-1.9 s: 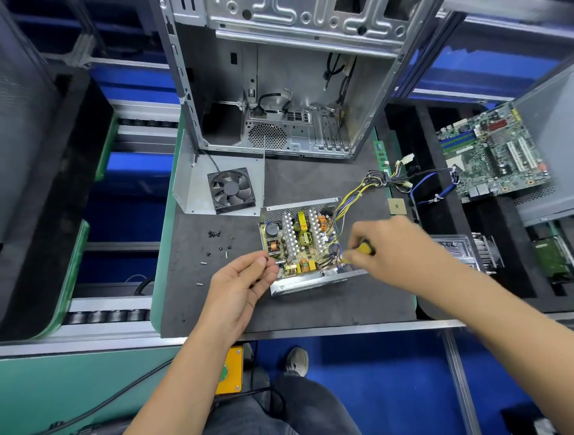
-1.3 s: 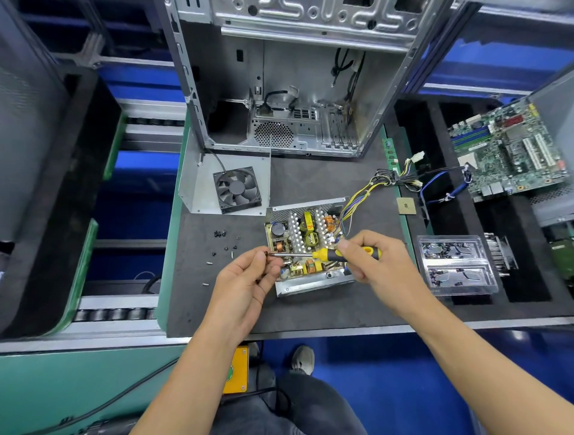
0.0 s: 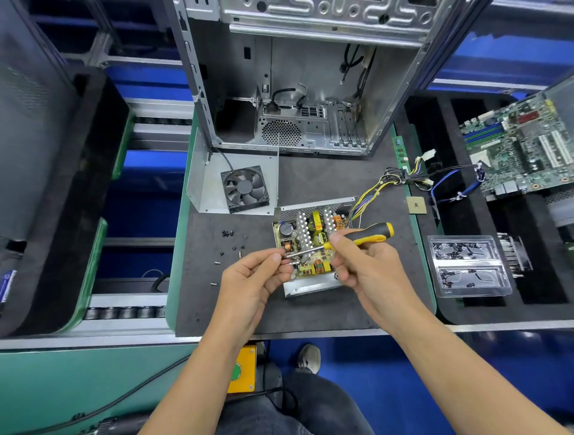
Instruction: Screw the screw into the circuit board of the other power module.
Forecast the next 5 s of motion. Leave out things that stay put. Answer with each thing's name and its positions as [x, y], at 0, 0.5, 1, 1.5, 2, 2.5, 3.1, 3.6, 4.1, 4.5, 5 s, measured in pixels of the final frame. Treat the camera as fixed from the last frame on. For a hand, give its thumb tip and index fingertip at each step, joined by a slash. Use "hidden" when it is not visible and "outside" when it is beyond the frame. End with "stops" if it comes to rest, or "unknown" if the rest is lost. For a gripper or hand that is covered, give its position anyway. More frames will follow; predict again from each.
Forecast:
yellow and black screwdriver: [344, 242] [356, 218] [356, 220] [354, 220] [353, 220] [352, 221] [350, 222] [349, 222] [349, 223] [349, 224] [331, 250]
small screw: [283, 257] [296, 218] [297, 218] [295, 219] [295, 220] [294, 222] [293, 224] [291, 225] [292, 226] [292, 228] [285, 275]
left hand: [276, 258]/[284, 251] [291, 270]/[276, 222] [293, 268]/[270, 202] [292, 266]/[274, 203] [286, 262]/[281, 218] [289, 268]/[281, 216] [290, 266]/[283, 217] [291, 266]/[285, 220] [290, 267]/[285, 217] [291, 267]/[285, 218] [277, 285]/[275, 275]
right hand: [332, 235]/[330, 238] [356, 206]/[350, 217] [356, 212]/[350, 217] [355, 211]/[349, 215] [354, 211]/[348, 215] [352, 211]/[347, 216] [351, 213]/[345, 221] [352, 213]/[345, 219] [350, 214]/[343, 218] [350, 215]/[341, 219] [321, 245]/[325, 263]

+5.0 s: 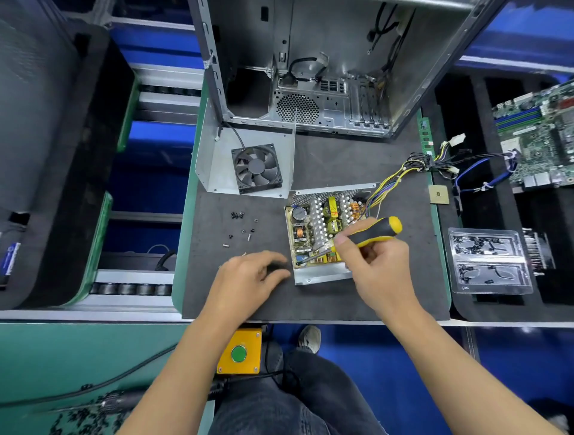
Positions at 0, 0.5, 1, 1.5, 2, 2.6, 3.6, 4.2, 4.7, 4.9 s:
yellow and black screwdriver: [350, 240] [333, 253] [325, 256] [310, 262] [310, 263] [309, 258] hidden [308, 252] stops
left hand: [288, 271]/[286, 262] [297, 276]/[295, 262] [296, 278]/[292, 264] [291, 276]/[291, 268] [290, 272]/[293, 265] [289, 270]/[291, 265] [292, 268]/[288, 261] [260, 263]/[272, 250] [260, 245]/[270, 259] [259, 249]/[274, 252]
right hand: [340, 235]/[342, 254] [315, 253]/[318, 255] [308, 257]/[311, 254] [296, 261]/[303, 258] [295, 265]/[301, 258] [291, 264]/[304, 259] [313, 256]/[313, 242] [314, 239]/[312, 235] [316, 249]/[308, 227] [303, 243]/[317, 235]

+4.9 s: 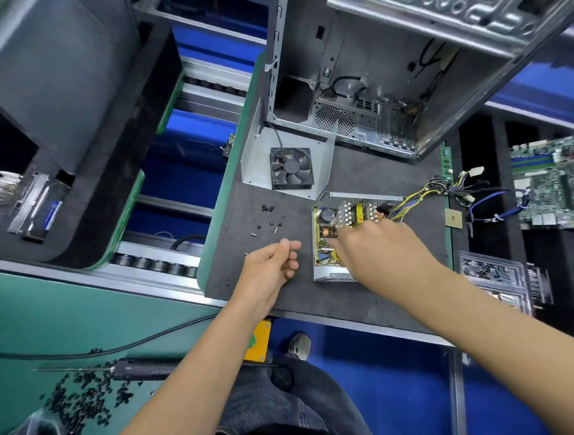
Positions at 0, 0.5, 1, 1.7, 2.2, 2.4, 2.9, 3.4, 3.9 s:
yellow and black screwdriver: [339, 251] [339, 253] [335, 255] [341, 246] [355, 244] [356, 244] [359, 236] [359, 207] [358, 194]
small screw: hidden hidden hidden hidden [300, 239] [300, 239] [304, 232] [304, 211] hidden
left hand: [286, 242]/[300, 246] [290, 244]/[295, 244] [293, 244]/[297, 244] [294, 245]/[299, 244] [294, 242]/[301, 238] [294, 240]/[301, 236] [296, 234]/[303, 229] [296, 211]/[306, 209] [318, 229]/[308, 222]
right hand: [334, 239]/[347, 235] [344, 248]/[338, 239] [333, 257]/[338, 245] [338, 247]/[333, 238] [369, 240]/[369, 245] [370, 238]/[369, 243] [372, 222]/[369, 232] [371, 195]/[366, 205] [347, 191]/[354, 191]

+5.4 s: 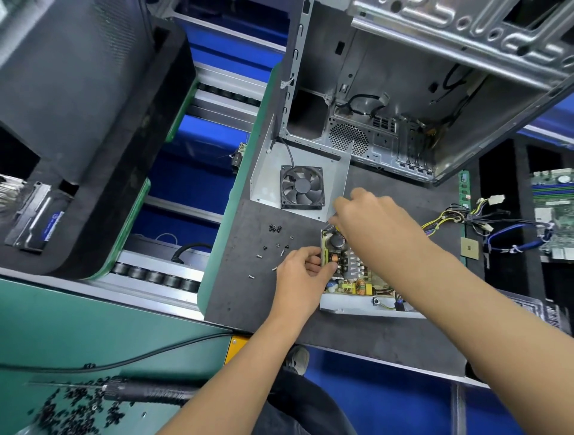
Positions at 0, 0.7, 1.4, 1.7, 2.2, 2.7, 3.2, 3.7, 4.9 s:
yellow and black screwdriver: hidden [334, 225] [339, 226] [341, 227] [345, 228] [343, 230] [342, 232] [352, 229] [348, 230]
left hand: [333, 262]/[324, 249] [333, 261]/[323, 249] [334, 260]/[323, 249] [302, 262]/[316, 251] [309, 255]/[314, 261] [308, 261]/[314, 255] [312, 259]/[311, 261] [314, 260]/[311, 261] [305, 263]/[308, 258]
right hand: [346, 220]/[345, 213] [345, 213]/[338, 207] [333, 221]/[338, 211] [336, 217]/[342, 210] [339, 229]/[347, 218] [329, 222]/[352, 211] [343, 232]/[339, 215] [377, 226]/[369, 223] [348, 232]/[348, 216]

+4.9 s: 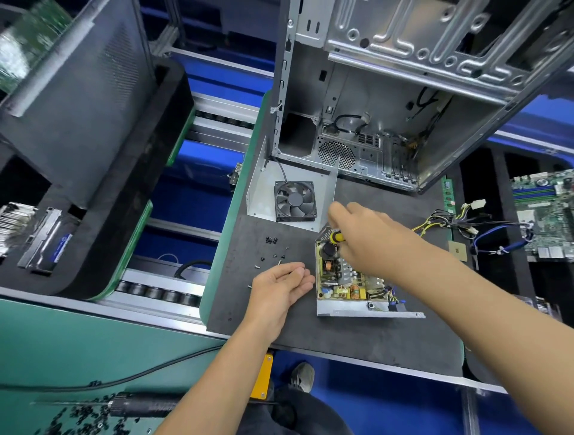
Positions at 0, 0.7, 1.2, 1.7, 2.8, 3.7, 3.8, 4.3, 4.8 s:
yellow and black screwdriver: [337, 237] [355, 251] [368, 262] [373, 274] [460, 279] [450, 291] [450, 290] [462, 289] [497, 284]
small screw: hidden hidden [310, 261] [317, 263] [400, 271] [412, 297] [416, 296] [418, 291] [429, 276]
left hand: [301, 271]/[304, 266] [304, 270]/[306, 266] [302, 263]/[308, 259] [312, 264]/[319, 258] [404, 272]/[395, 257] [384, 257]/[376, 280] [381, 256]/[375, 280] [384, 261]/[387, 278] [409, 283]/[416, 281]
right hand: [337, 238]/[337, 224] [323, 223]/[343, 222] [386, 243]/[387, 272] [395, 256]/[396, 292] [472, 268]/[466, 277] [446, 284]/[448, 289] [447, 284]/[446, 288] [459, 281]/[460, 286] [521, 275]/[501, 286]

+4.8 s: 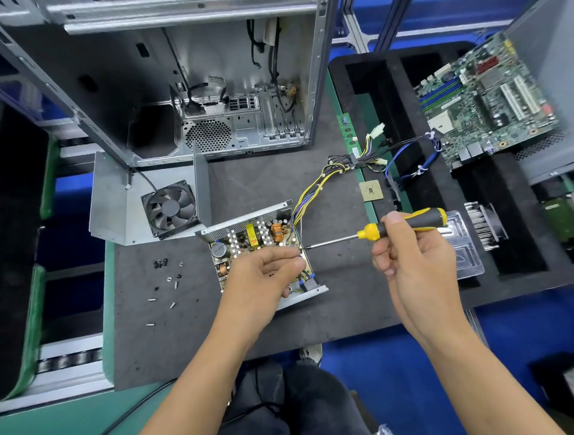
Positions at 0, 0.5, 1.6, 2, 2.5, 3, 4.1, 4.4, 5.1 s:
yellow and black screwdriver: [375, 231] [374, 232] [368, 232] [372, 235] [344, 254] [341, 253] [316, 266] [319, 265] [321, 263]
small screw: [304, 249] [303, 252] [293, 258] [298, 255] [311, 270] [309, 269] hidden hidden hidden
left hand: [301, 259]/[303, 256] [300, 262]/[302, 247] [310, 271]/[296, 253] [297, 270]/[292, 246] [291, 273]/[290, 275] [292, 274]/[289, 274] [299, 268]/[296, 250] [217, 278]/[228, 260] [219, 259]/[235, 257]
right hand: [393, 212]/[381, 230] [391, 212]/[377, 231] [380, 209]/[372, 236] [383, 210]/[369, 245] [335, 251]/[342, 257] [330, 248]/[338, 256] [296, 252]/[324, 242] [323, 251]/[330, 249] [314, 249]/[334, 245]

